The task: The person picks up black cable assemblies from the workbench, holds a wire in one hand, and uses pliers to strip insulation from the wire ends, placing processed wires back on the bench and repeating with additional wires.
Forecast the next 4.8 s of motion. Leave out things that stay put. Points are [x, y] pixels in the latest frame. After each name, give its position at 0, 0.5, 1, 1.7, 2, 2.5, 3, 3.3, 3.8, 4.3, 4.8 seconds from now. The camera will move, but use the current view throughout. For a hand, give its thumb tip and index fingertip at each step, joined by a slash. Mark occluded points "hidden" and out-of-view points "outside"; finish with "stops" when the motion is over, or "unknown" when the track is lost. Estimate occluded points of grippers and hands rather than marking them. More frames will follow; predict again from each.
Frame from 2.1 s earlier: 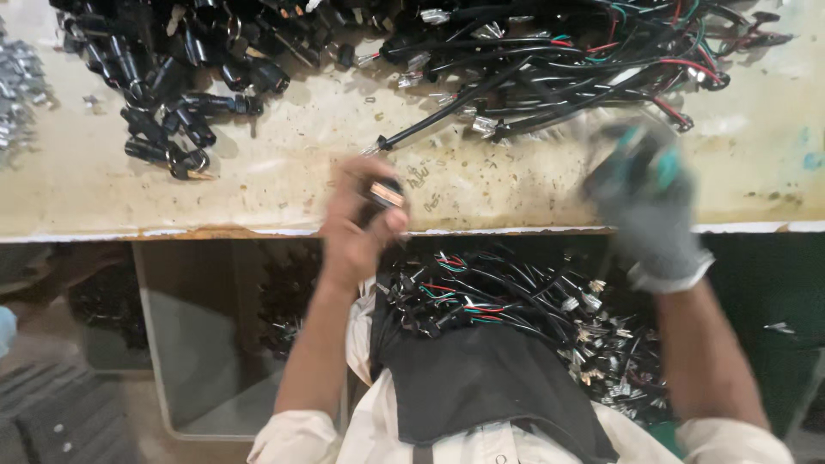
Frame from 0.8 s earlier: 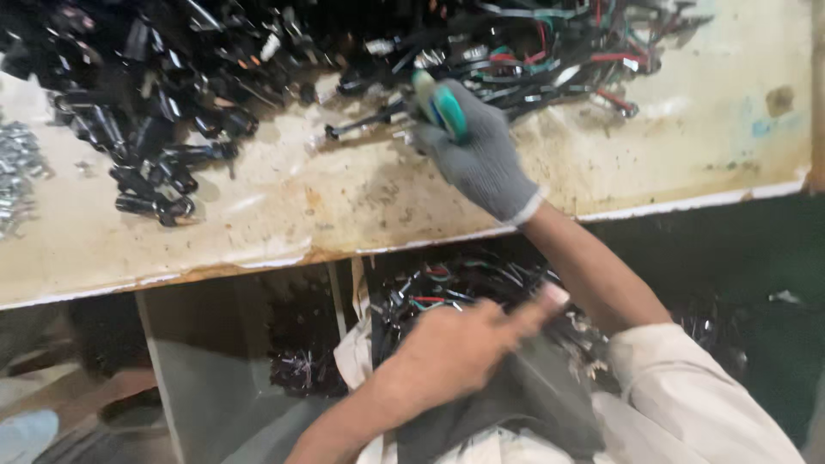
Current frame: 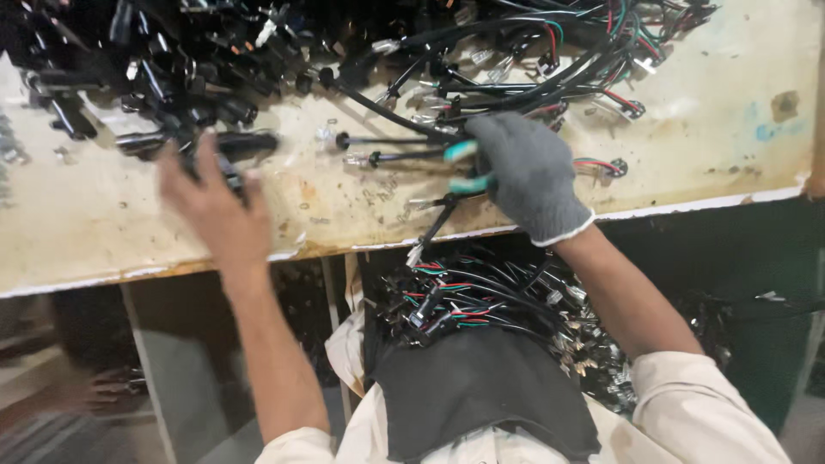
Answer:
teal-handled pliers: [472, 168] [498, 184] [493, 216] [510, 208] [527, 254] [496, 269] [528, 263] [628, 244] [624, 208] [613, 211] [519, 206]
black cable assembly: [393, 119] [424, 132] [415, 149] [433, 151] [415, 192] [397, 190] [379, 225] [379, 246] [387, 243] [442, 242] hidden
black cable assembly: [441, 219] [461, 177] stops
black key switch: hidden hidden hidden [206, 160] [387, 261] [428, 276] [434, 280] [437, 295] [448, 298] [481, 288] hidden
black key switch: hidden [277, 206] [260, 210] [294, 181] stops
left hand: [260, 169]/[214, 131] [305, 197]/[259, 181] [261, 218]/[222, 190] [240, 158]/[211, 134] [375, 268]/[402, 234] [446, 277]/[445, 255] [449, 281]/[456, 264] [446, 301]/[453, 277] [468, 300]/[473, 279] [486, 314]/[488, 261] [299, 216]/[315, 178]
right hand: [481, 152]/[472, 122] [522, 179]/[521, 140] [500, 207]/[508, 181] [508, 204]/[516, 183] [482, 266]/[494, 260] [465, 260]/[465, 244] [490, 264]/[486, 251] [567, 253]/[558, 265] [570, 248]/[571, 247] [569, 227]/[560, 218] [539, 201]/[531, 171]

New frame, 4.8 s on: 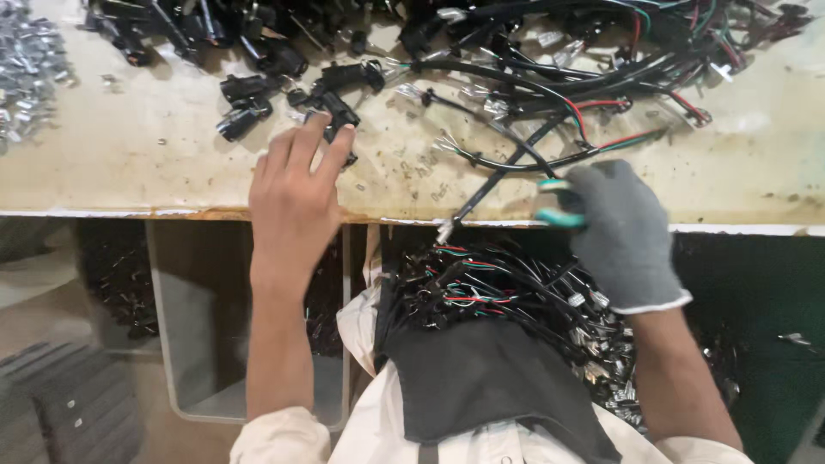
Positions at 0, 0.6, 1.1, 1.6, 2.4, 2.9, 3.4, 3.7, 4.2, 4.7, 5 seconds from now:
teal-handled pliers: [561, 204] [570, 215] [535, 334] [682, 272] [632, 191] [585, 197] [546, 193] [521, 334] [724, 300] [643, 186] [563, 233]
black cable assembly: [496, 128] [499, 174] [419, 232] [390, 263] [417, 243] hidden hidden hidden hidden hidden hidden
black cable assembly: [503, 76] [503, 76] [503, 76] [503, 76] [503, 76] [503, 76] [487, 114] [500, 241] [441, 220] hidden hidden
black cable assembly: [554, 162] [554, 162] [554, 162] [554, 162] [554, 162] [554, 162] [554, 162] [554, 162] [554, 162] [547, 165] [478, 162]
black key switch: [338, 144] [462, 248] [473, 278] [472, 299] [484, 291] hidden hidden hidden hidden hidden hidden
black key switch: [338, 108] [338, 108] [338, 108] [338, 108] [338, 108] [338, 108] [378, 189] [482, 267] [478, 291] hidden hidden
left hand: [337, 180]/[360, 144] [456, 252]/[480, 220] [503, 279]/[511, 258] [496, 302]/[507, 277] [518, 314]/[509, 259] [383, 200]/[404, 171] [385, 197]/[402, 166] [497, 271]/[511, 250] [501, 305]/[506, 277] [407, 232]/[426, 193] [345, 97]/[327, 63]
right hand: [582, 202]/[581, 169] [573, 228]/[586, 205] [526, 303]/[527, 285] [603, 277]/[614, 273] [593, 223]/[586, 215] [557, 195]/[583, 171] [550, 197]/[556, 163] [524, 282]/[523, 279] [601, 304]/[604, 273] [638, 194]/[642, 171] [580, 229]/[577, 203]

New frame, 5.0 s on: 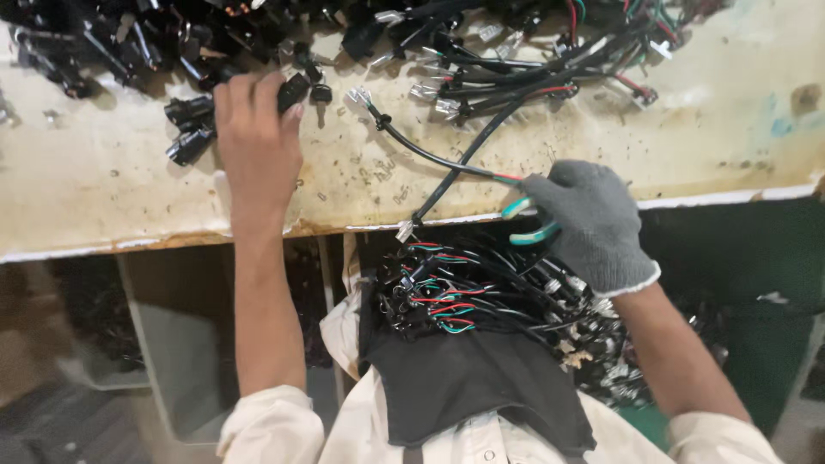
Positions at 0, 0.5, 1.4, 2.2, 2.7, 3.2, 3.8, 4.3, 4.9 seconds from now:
teal-handled pliers: [530, 222] [572, 176] [512, 236] [536, 114] [548, 156] [590, 188] [680, 239] [631, 170] [674, 240]
black cable assembly: [438, 160] [467, 153] [383, 200] hidden hidden hidden hidden hidden hidden
black cable assembly: [477, 142] [477, 142] [477, 142] [462, 160] [454, 161] [452, 141] [387, 182] [395, 209] [401, 231]
black key switch: [294, 90] [464, 255] [441, 269] hidden hidden hidden hidden hidden hidden
black key switch: hidden hidden hidden hidden [345, 25] [437, 242] [447, 268] [453, 277] [445, 289]
left hand: [299, 109]/[276, 77] [478, 271]/[486, 249] [459, 267]/[462, 244] [426, 330]/[440, 281] [380, 54]/[352, 7] [447, 258]/[449, 222] [464, 282]/[461, 250] [472, 290]/[463, 258] [474, 299]/[463, 271]
right hand: [546, 216]/[540, 191] [571, 185]/[575, 162] [474, 255]/[478, 244] [538, 127]/[557, 106] [539, 170]/[549, 125] [524, 206]/[535, 175] [565, 237]/[559, 255] [567, 219]/[577, 215] [583, 259]/[590, 245]

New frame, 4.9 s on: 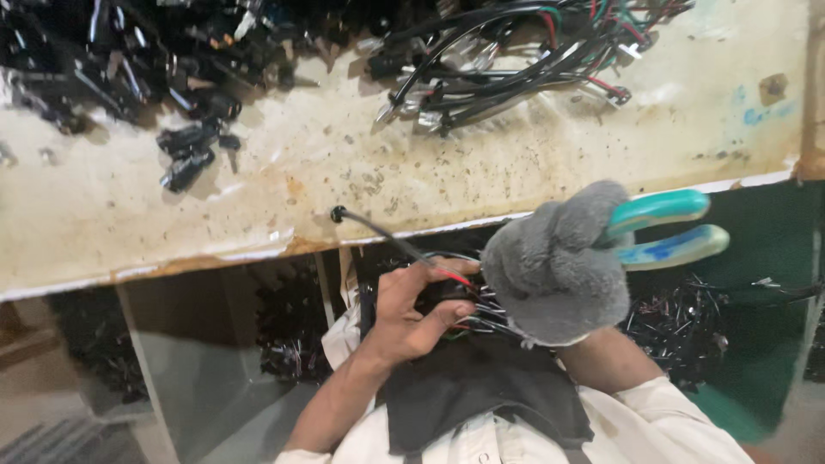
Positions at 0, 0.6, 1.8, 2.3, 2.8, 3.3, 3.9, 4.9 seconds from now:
teal-handled pliers: [651, 232] [482, 108] [477, 189] [484, 183] [477, 335] [590, 259] [584, 188] [581, 189]
black cable assembly: hidden hidden [439, 151] [429, 147] [376, 247] [389, 206] [382, 223] hidden
black cable assembly: hidden hidden hidden hidden [447, 159] [447, 159] [447, 159] [500, 185]
bunch of black cables: [522, 64] [510, 87] [479, 97] [469, 90] stops
black key switch: hidden hidden [392, 202] [380, 203] [423, 275] [431, 279] [455, 268] hidden
black key switch: [187, 169] [187, 169] [187, 169] [187, 169] [187, 169] [187, 169] [187, 169] [449, 269]
left hand: [469, 303]/[457, 276] [403, 260]/[404, 221] [391, 166]/[392, 141] [386, 205]/[389, 173] [440, 276]/[446, 249] [450, 284]/[454, 260] [462, 301]/[466, 241] [459, 278]/[473, 252]
right hand: [568, 257]/[574, 243] [507, 98]/[505, 71] [483, 200]/[476, 166] [483, 186]/[491, 157] [476, 309]/[465, 287] [514, 264]/[523, 259] [512, 219]/[529, 207] [524, 202]/[535, 182]

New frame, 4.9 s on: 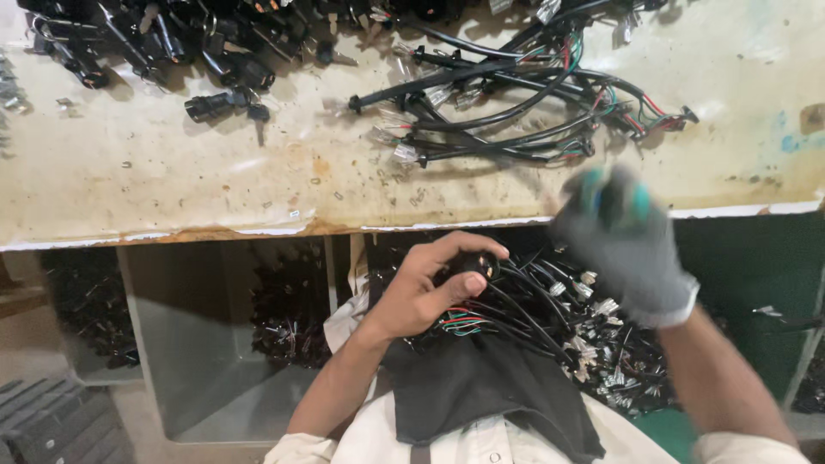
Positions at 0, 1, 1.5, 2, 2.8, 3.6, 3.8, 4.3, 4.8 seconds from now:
teal-handled pliers: [614, 200] [682, 267] [535, 150] [528, 224] [549, 189] [545, 263] [516, 254] [651, 224] [645, 216]
black cable assembly: [535, 187] [431, 190] hidden hidden hidden hidden hidden hidden hidden
black cable assembly: hidden hidden [468, 139] [440, 165] [472, 144] [389, 186] [402, 186] [411, 210] [409, 191]
black key switch: [472, 267] [453, 282] hidden hidden hidden hidden hidden hidden hidden
black key switch: hidden hidden hidden hidden [286, 92] [443, 265] [447, 267] [455, 283] [447, 275]
left hand: [481, 276]/[496, 251] [467, 297]/[471, 267] [454, 321]/[456, 276] [311, 46]/outside [321, 110]/[296, 67] [464, 267]/[462, 238] [464, 267]/[461, 237] [481, 289]/[477, 260] [469, 276]/[465, 248]
right hand: [553, 207]/[567, 187] [594, 279]/[597, 275] [556, 140]/[546, 104] [536, 217]/[527, 184] [542, 196]/[549, 170] [494, 252]/[498, 235] [503, 250]/[513, 235] [580, 238]/[582, 235] [563, 234]/[567, 236]

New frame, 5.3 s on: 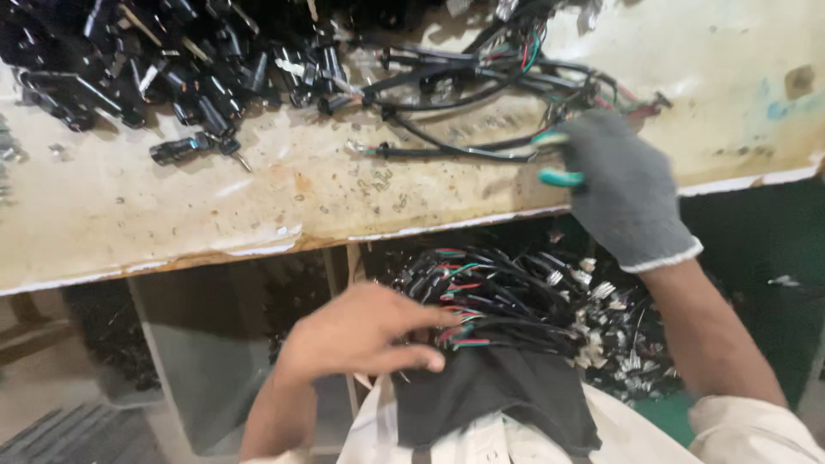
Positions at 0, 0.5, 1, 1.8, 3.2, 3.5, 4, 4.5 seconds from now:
teal-handled pliers: [559, 160] [514, 227] [506, 207] [511, 254] [528, 180] [528, 212] [539, 178] [547, 167]
black cable assembly: [454, 148] [438, 157] [462, 148] [433, 177] hidden hidden hidden hidden
black cable assembly: [438, 153] [438, 153] [438, 153] [438, 153] [431, 180] [445, 157] [442, 143] [456, 138]
black key switch: hidden [280, 100] [315, 172] [442, 272] hidden hidden hidden hidden
black key switch: hidden [335, 69] [335, 69] [335, 69] [337, 67] [326, 115] [344, 131] [354, 140]
left hand: [435, 342]/[456, 306] [306, 115]/[301, 97] [315, 181]/[319, 135] [452, 268]/[463, 252] [357, 82]/[318, 59] [315, 99]/[304, 83] [352, 140]/[343, 119] [389, 162]/[363, 132]
right hand: [561, 169]/[558, 142] [532, 211]/[527, 197] [526, 211]/[523, 178] [474, 258]/[475, 243] [544, 190]/[530, 166] [546, 218]/[536, 188] [533, 184]/[545, 154] [542, 165]/[556, 145]

